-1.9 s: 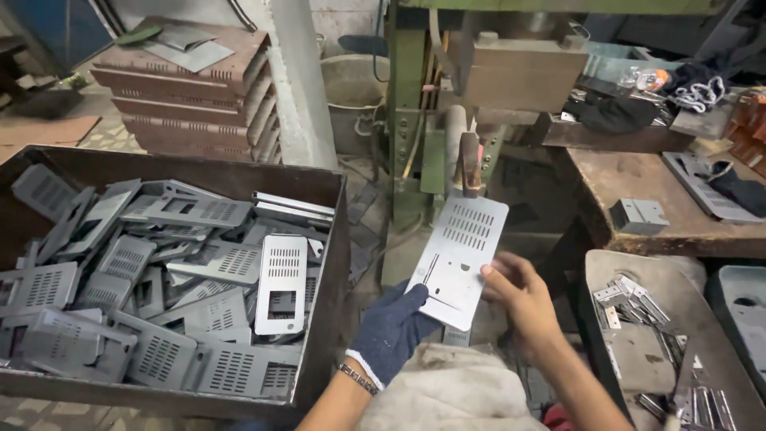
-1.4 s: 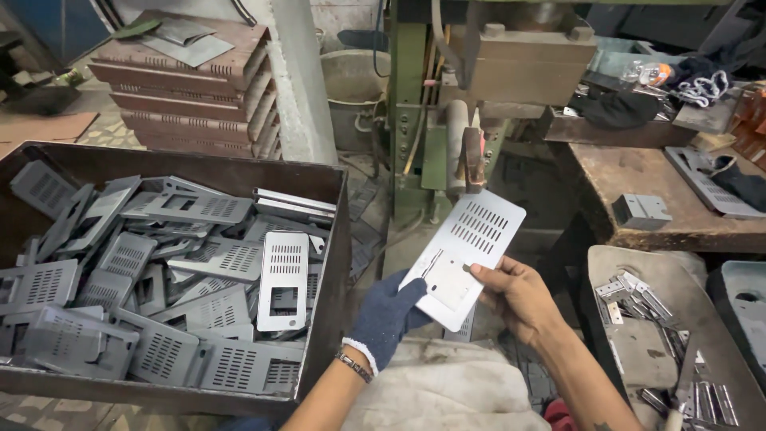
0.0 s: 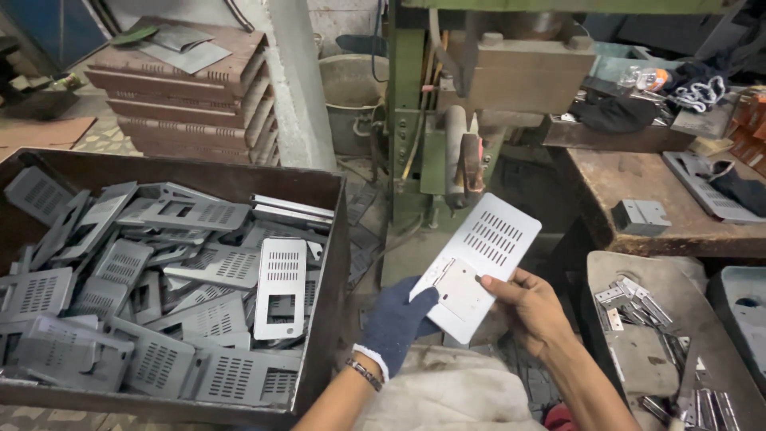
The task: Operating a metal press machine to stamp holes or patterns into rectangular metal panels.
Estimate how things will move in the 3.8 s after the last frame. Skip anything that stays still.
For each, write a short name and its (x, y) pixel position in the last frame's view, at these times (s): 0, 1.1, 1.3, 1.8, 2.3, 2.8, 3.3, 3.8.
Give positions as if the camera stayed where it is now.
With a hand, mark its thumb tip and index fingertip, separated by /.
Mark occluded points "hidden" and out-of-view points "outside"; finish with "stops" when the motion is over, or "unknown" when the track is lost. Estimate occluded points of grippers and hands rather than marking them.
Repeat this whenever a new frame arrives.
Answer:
gray slotted metal panel: (475, 266) (522, 229) (515, 189) (492, 181) (490, 180) (496, 166) (499, 168) (487, 184)
small gray metal cover plate: (461, 289) (508, 253) (506, 207) (488, 186) (484, 185) (492, 174) (495, 176) (486, 183)
left hand: (434, 291)/(440, 282) (473, 255)/(481, 252) (474, 209)/(481, 212) (460, 183)/(463, 184) (457, 185)/(464, 184) (465, 177)/(472, 179) (465, 178)/(472, 178) (460, 182)/(467, 181)
right hand: (487, 279)/(486, 273) (534, 244)/(530, 239) (533, 194)/(531, 190) (507, 168)/(504, 165) (506, 164)/(508, 165) (512, 159)/(508, 155) (510, 159)/(506, 157) (510, 165)/(506, 159)

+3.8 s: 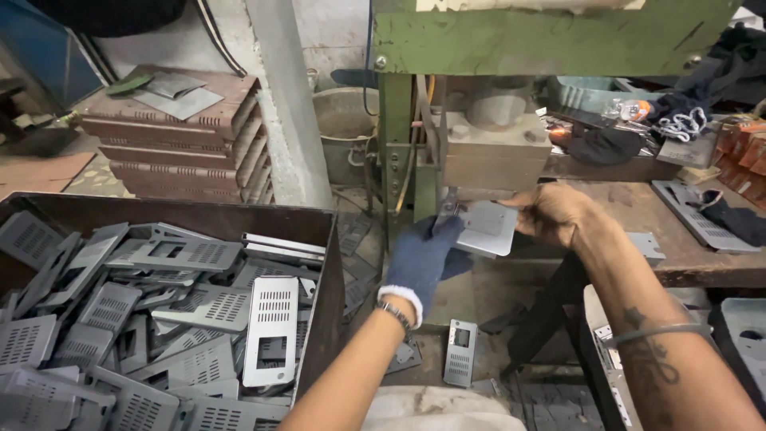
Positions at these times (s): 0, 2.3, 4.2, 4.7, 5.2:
gray slotted metal panel: (272, 329) (274, 322) (281, 328) (239, 261) (248, 274)
left hand: (456, 223)/(463, 221) (292, 330)/(260, 325) (306, 331)/(299, 335) (242, 278)/(247, 267) (248, 289)/(262, 271)
right hand: (507, 201)/(504, 194) (706, 400)/(697, 390) unknown

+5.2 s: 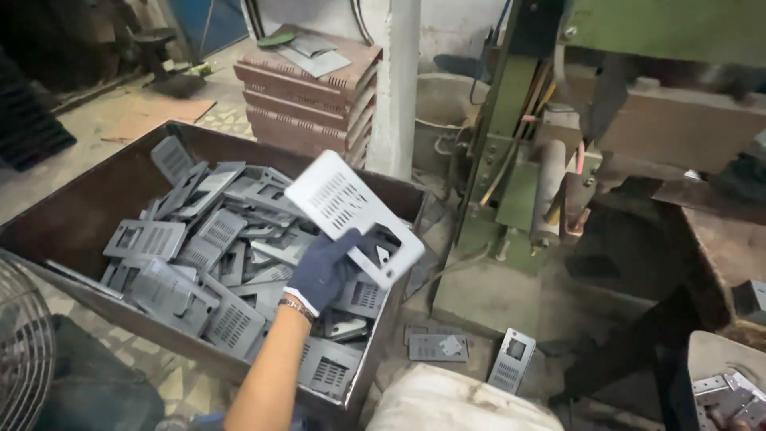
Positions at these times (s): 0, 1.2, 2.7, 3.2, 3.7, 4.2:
gray slotted metal panel: (354, 219) (504, 253) (530, 231) (562, 182) (556, 190) (570, 193)
narrow metal hinge: hidden (524, 297) (561, 266) (594, 203) (597, 207) (601, 210)
left hand: (351, 232)/(363, 220) (493, 281)/(504, 273) (515, 255)/(524, 251) (553, 198)/(548, 186) (548, 194)/(545, 199) (517, 183)/(516, 184)

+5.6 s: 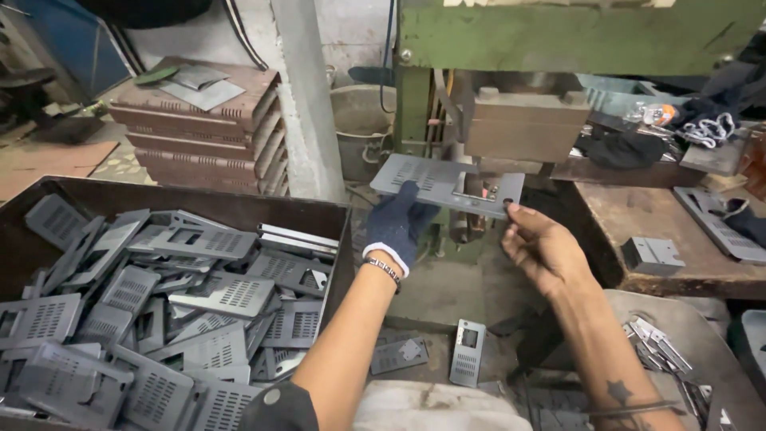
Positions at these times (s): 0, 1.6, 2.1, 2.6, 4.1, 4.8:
gray slotted metal panel: (448, 187) hidden hidden outside (425, 306) (422, 300)
narrow metal hinge: (475, 198) hidden hidden hidden (393, 324) (391, 319)
small gray metal cover plate: hidden (669, 244) (531, 291) (464, 339) (419, 330) (416, 325)
right hand: (517, 208)/(516, 211) (648, 255)/(672, 258) (537, 312)/(550, 300) (475, 362)/(484, 336) (444, 311)/(449, 300) (445, 307)/(447, 298)

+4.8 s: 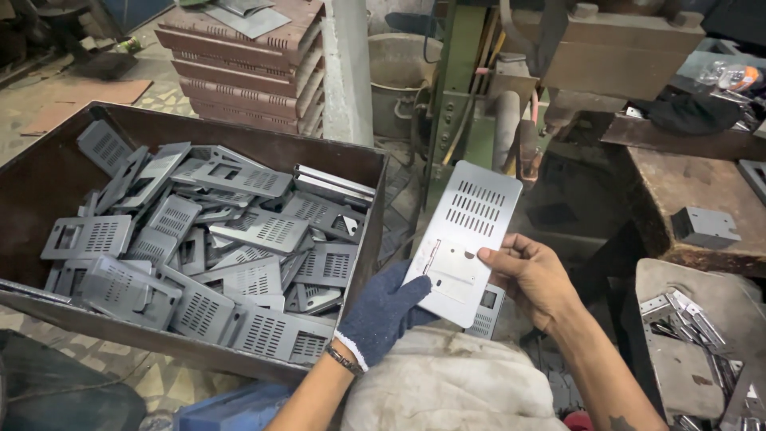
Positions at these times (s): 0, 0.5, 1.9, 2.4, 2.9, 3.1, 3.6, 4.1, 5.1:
gray slotted metal panel: (463, 243) (464, 245) (558, 180) (550, 163) (549, 176) stops
narrow metal hinge: (430, 259) (430, 261) (521, 180) (517, 159) hidden hidden hidden hidden hidden
small gray metal cover plate: (455, 267) (455, 270) (548, 194) (545, 168) (548, 175) (548, 174) stops
left hand: (426, 281)/(438, 271) (427, 286)/(438, 274) (519, 198)/(532, 203) (519, 174)/(531, 170) (521, 173)/(531, 170) (520, 174)/(527, 174) (524, 166)/(531, 168) (519, 176)/(522, 172) (518, 173)/(515, 161)
right hand: (485, 253)/(486, 245) (484, 256)/(488, 248) (582, 184)/(582, 179) (577, 155)/(577, 152) (577, 155)/(588, 155) (577, 157)/(583, 153) (581, 148)/(579, 148) (584, 152)/(579, 144) (590, 150)/(589, 137)

